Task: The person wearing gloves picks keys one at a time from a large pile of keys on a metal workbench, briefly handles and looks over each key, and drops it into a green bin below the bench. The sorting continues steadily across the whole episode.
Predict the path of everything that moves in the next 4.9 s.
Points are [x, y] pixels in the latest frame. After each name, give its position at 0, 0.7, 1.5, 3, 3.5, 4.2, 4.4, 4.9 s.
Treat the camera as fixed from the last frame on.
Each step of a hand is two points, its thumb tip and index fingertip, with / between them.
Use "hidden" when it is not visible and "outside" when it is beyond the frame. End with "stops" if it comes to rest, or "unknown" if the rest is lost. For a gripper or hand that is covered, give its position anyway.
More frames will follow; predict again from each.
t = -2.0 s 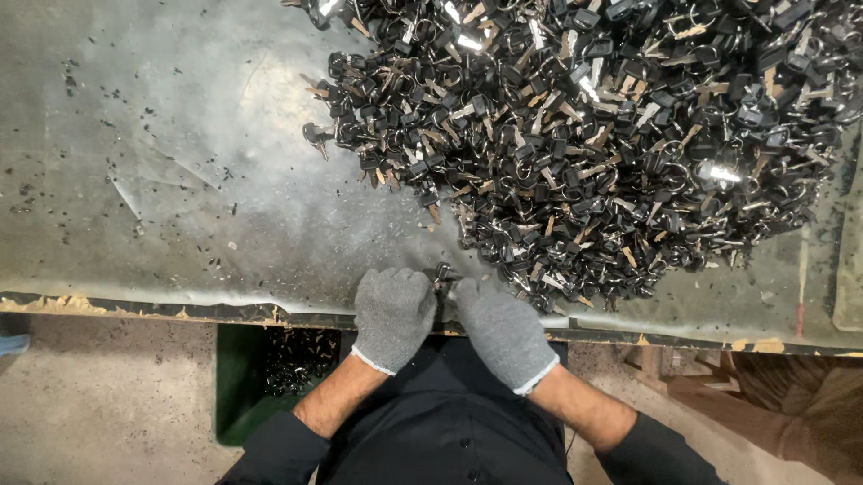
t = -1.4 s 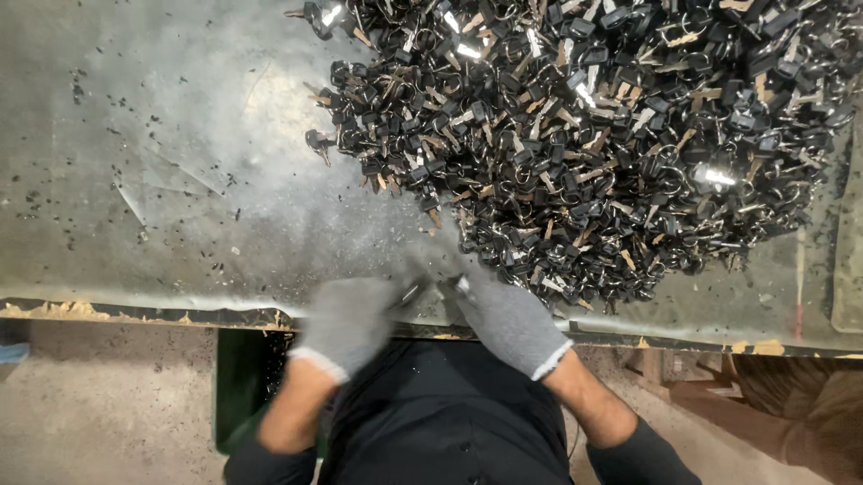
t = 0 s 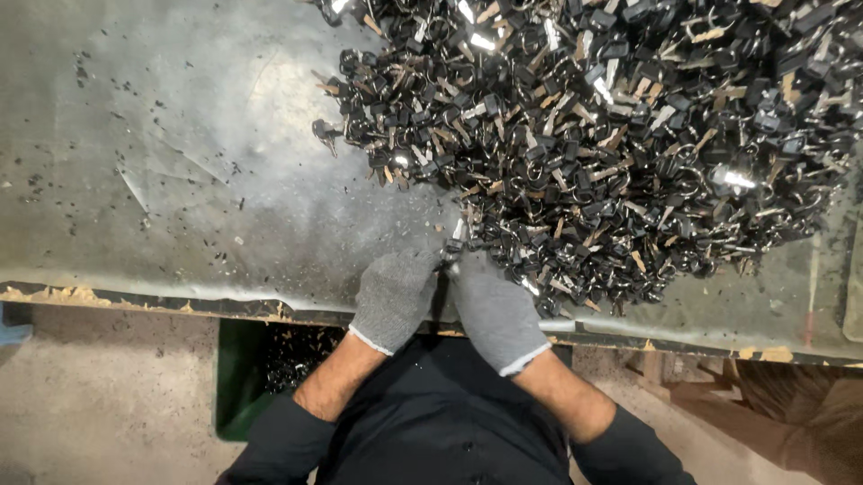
left hand: [430, 275]/[436, 247] [431, 268]/[436, 248] [434, 288]/[425, 291] [432, 268]/[441, 246] [426, 270]/[427, 253] [425, 282]/[429, 274] [427, 272]/[436, 240] [427, 271]/[435, 248]
right hand: [464, 282]/[475, 272] [457, 274]/[473, 269] [458, 294]/[466, 260] [473, 279]/[471, 264] [456, 286]/[471, 263] [468, 290]/[470, 277] [458, 278]/[460, 262] [465, 277]/[465, 242]

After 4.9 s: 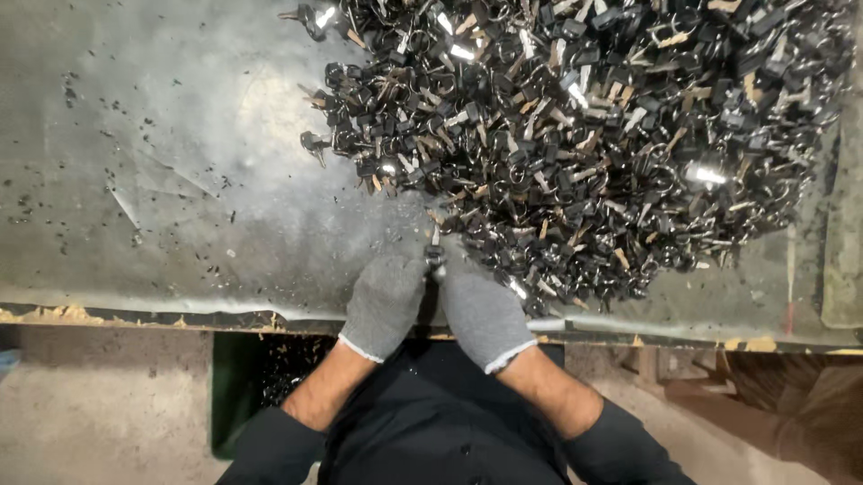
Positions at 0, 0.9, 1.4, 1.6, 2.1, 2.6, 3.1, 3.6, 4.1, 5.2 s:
black-headed keys on a ring: [434, 253] [441, 274] [440, 271] [440, 269] hidden hidden hidden hidden hidden hidden
black-headed keys on a ring: hidden [445, 221] [445, 221] [445, 221] [445, 237] [445, 252] [438, 264] stops
small metal trimming blade: [441, 272] [453, 287] [443, 281] [447, 277] [440, 281] [455, 266] [445, 274] [442, 270] hidden [448, 268]
left hand: [418, 279]/[425, 255] [425, 288]/[414, 284] [424, 291]/[416, 291] [426, 291]/[417, 284] [428, 232]/[449, 200] [426, 269]/[434, 246] [419, 280]/[427, 265] [419, 281]/[430, 258] [413, 274]/[431, 256] [426, 284]/[412, 289]
right hand: [455, 283]/[454, 248] [460, 307]/[464, 287] [450, 287]/[463, 272] [451, 287]/[459, 268] [445, 297]/[459, 271] [452, 286]/[463, 281] [448, 289]/[461, 279] [457, 286]/[463, 281] [453, 289]/[458, 280] [452, 283]/[463, 263]

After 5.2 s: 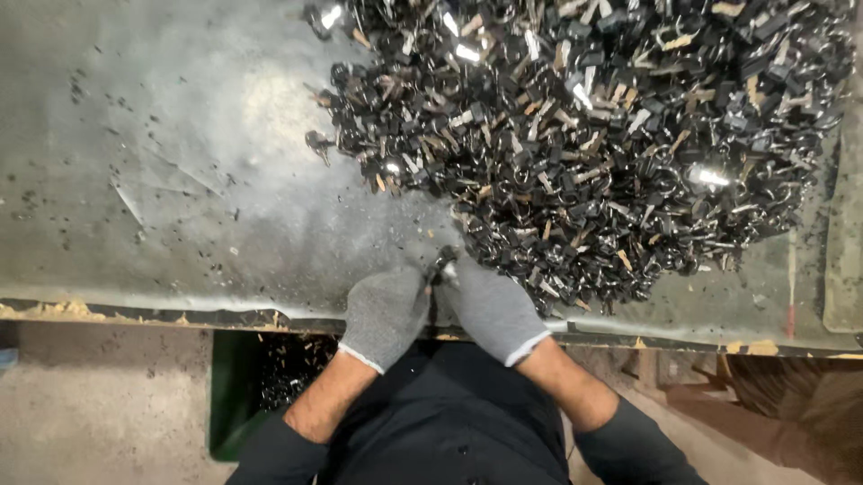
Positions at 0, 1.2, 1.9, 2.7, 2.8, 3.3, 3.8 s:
left hand: [427, 286]/[413, 292] [419, 285]/[425, 270] [423, 284]/[422, 272] [416, 274]/[425, 262] [417, 271]/[421, 261] [417, 278]/[428, 259] [421, 289]/[425, 269]
right hand: [453, 286]/[464, 266] [443, 302]/[458, 270] [465, 287]/[464, 277] [454, 288]/[453, 274] [450, 280]/[452, 266] [457, 288]/[459, 280] [449, 289]/[458, 269]

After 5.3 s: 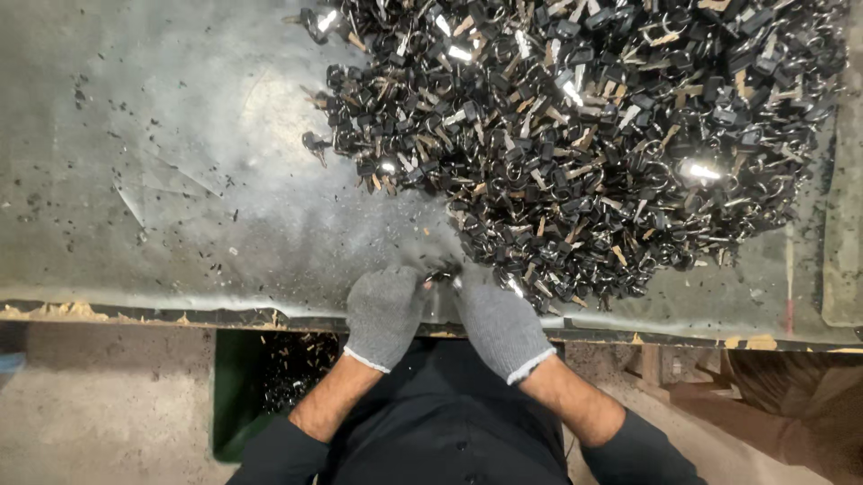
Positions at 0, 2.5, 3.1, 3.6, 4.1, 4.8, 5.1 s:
black-headed keys on a ring: hidden hidden hidden hidden [447, 246] [431, 262] [438, 261]
small metal trimming blade: [457, 283] [456, 278] [455, 278] [448, 299] [450, 296] [446, 302] [440, 284]
right hand: [458, 299]/[471, 284] [448, 288]/[468, 269] [446, 289]/[465, 274] [444, 315]/[459, 300] [449, 307]/[465, 293] [446, 309]/[463, 285] [444, 296]/[456, 262]

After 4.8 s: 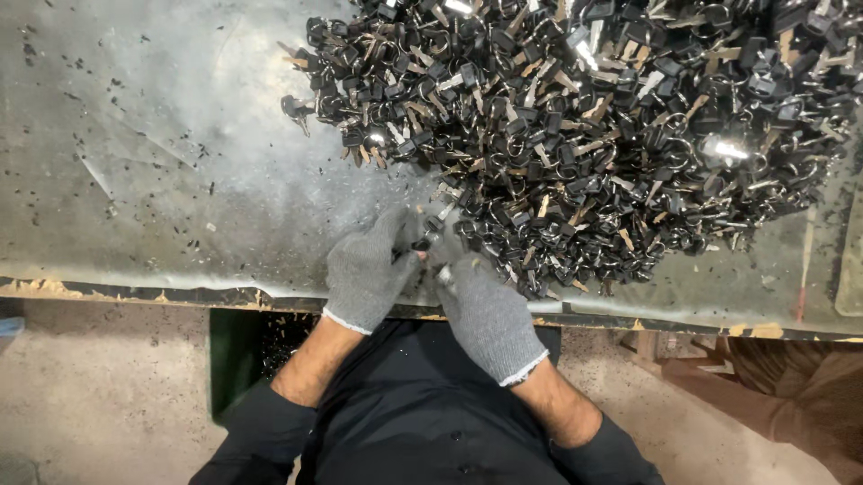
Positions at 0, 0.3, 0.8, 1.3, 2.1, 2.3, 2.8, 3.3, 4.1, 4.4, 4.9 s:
black-headed keys on a ring: [429, 232] [436, 231] [436, 230] [441, 234] [439, 246] [437, 247] [438, 264] [436, 247] [430, 242] stops
small metal trimming blade: [444, 273] [438, 255] [451, 250] [442, 249] [449, 264] [434, 264] [453, 280] [452, 273] [436, 247] stops
left hand: [418, 257]/[409, 223] [415, 259]/[420, 235] [418, 260]/[423, 227] [418, 259]/[425, 223] [418, 262]/[408, 265] [417, 268]/[409, 274] [439, 291]/[434, 270] [422, 259]/[426, 230] [416, 257]/[420, 235] [413, 253]/[414, 241] [417, 250]/[419, 229]
right hand: [444, 281]/[462, 256] [442, 268]/[455, 232] [448, 264]/[464, 258] [452, 258]/[464, 252] [459, 278]/[466, 261] [449, 271]/[455, 264] [447, 290]/[454, 257] [450, 287]/[470, 245] [450, 268]/[454, 250] [438, 269]/[452, 252] [448, 265]/[456, 255]

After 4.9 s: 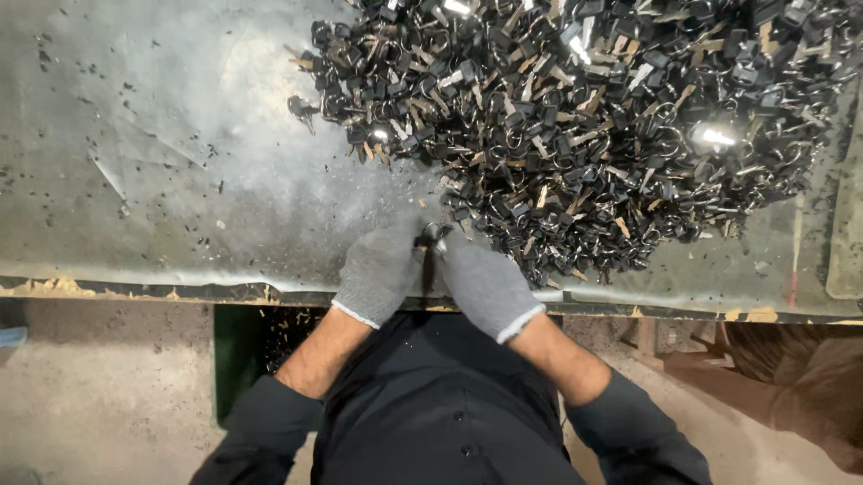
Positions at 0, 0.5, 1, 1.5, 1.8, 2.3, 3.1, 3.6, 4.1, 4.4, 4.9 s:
black-headed keys on a ring: [430, 234] [434, 228] [432, 233] [440, 270] [440, 264] [428, 271] [437, 269] [439, 263] [440, 250] [444, 259] [433, 254]
small metal trimming blade: [441, 245] [441, 244] [434, 259] [451, 283] [428, 287] [434, 286] [433, 281] [436, 274] [446, 259] [441, 278] [453, 263]
left hand: [418, 248]/[420, 228] [421, 255]/[419, 244] [413, 256]/[432, 236] [421, 282]/[414, 274] [416, 296]/[409, 296] [424, 301]/[408, 303] [415, 283]/[415, 268] [414, 286]/[417, 270] [419, 272]/[423, 256] [420, 276]/[414, 276] [422, 277]/[411, 275]
right hand: [449, 262]/[456, 252] [445, 262]/[452, 236] [447, 268]/[453, 251] [462, 301]/[473, 284] [448, 302]/[450, 285] [436, 302]/[458, 287] [441, 296]/[455, 286] [455, 299]/[457, 276] [446, 278]/[456, 261] [460, 288]/[469, 282] [450, 285]/[462, 251]

